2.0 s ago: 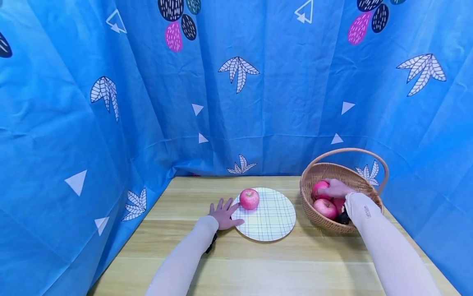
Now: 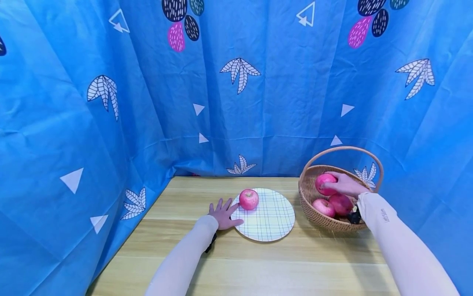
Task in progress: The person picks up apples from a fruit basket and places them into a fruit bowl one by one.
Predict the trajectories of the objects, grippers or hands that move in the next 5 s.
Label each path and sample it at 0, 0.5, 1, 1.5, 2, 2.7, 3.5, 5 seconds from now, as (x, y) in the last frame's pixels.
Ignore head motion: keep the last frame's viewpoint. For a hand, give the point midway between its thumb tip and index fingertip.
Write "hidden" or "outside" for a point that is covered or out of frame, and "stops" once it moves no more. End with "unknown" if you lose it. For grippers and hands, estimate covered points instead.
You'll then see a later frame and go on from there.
red apple: (326, 184) (328, 184) (328, 185) (326, 187) (322, 190) (309, 193) (291, 192) (275, 192)
right hand: (320, 182) (322, 182) (323, 181) (321, 182) (316, 186) (303, 192) (286, 190) (268, 190)

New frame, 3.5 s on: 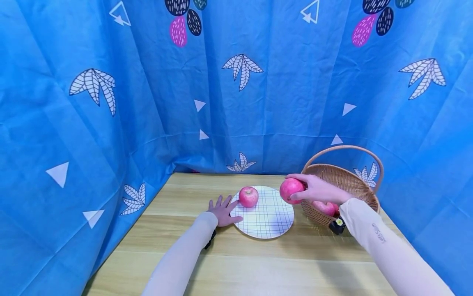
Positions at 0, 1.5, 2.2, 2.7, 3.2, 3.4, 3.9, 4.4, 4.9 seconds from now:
red apple: (292, 191) (276, 190) (273, 192) (272, 192) (271, 193) stops
right hand: (286, 189) (268, 188) (266, 191) (266, 192) (265, 194) (265, 194) (265, 188) (265, 193) (265, 194)

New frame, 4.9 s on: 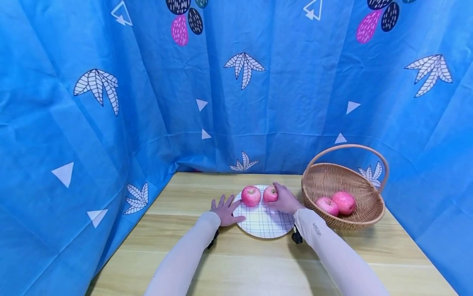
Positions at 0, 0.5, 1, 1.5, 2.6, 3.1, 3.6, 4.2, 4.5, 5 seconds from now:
right hand: (268, 194) (268, 192) (274, 192) (276, 195) (297, 190) (312, 185) (320, 180) (328, 175) (329, 175) (331, 179)

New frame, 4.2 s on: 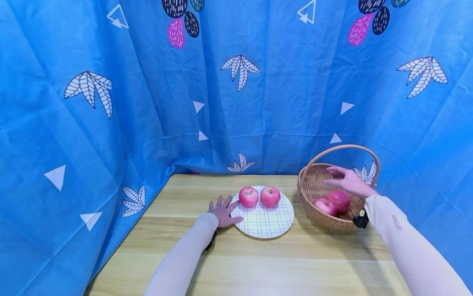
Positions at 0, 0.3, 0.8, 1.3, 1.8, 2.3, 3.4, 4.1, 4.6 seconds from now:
right hand: (324, 175) (325, 175) (327, 179) (332, 184) (333, 191) (334, 195) stops

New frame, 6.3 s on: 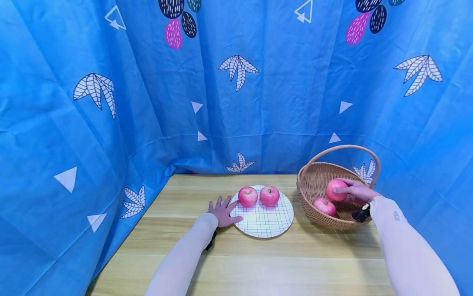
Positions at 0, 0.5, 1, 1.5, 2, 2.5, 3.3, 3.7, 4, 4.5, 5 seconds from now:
red apple: (337, 190) (338, 187) (337, 184) (338, 181) (337, 180) (338, 183) (332, 186) (325, 189) (317, 191) (306, 195) (295, 198)
right hand: (333, 186) (333, 184) (333, 181) (333, 178) (332, 176) (333, 179) (327, 181) (320, 184) (312, 187) (300, 191) (289, 194)

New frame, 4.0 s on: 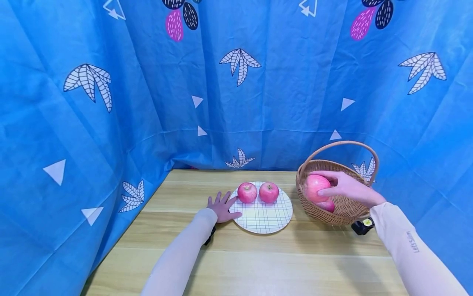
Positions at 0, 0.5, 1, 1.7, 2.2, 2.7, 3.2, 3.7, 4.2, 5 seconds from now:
red apple: (318, 188) (306, 192) (295, 195) (283, 200) (276, 201) (269, 203) (264, 205) (260, 208) (256, 212) (252, 210)
right hand: (312, 185) (301, 188) (289, 191) (275, 197) (268, 197) (262, 199) (260, 201) (255, 204) (252, 210) (249, 210)

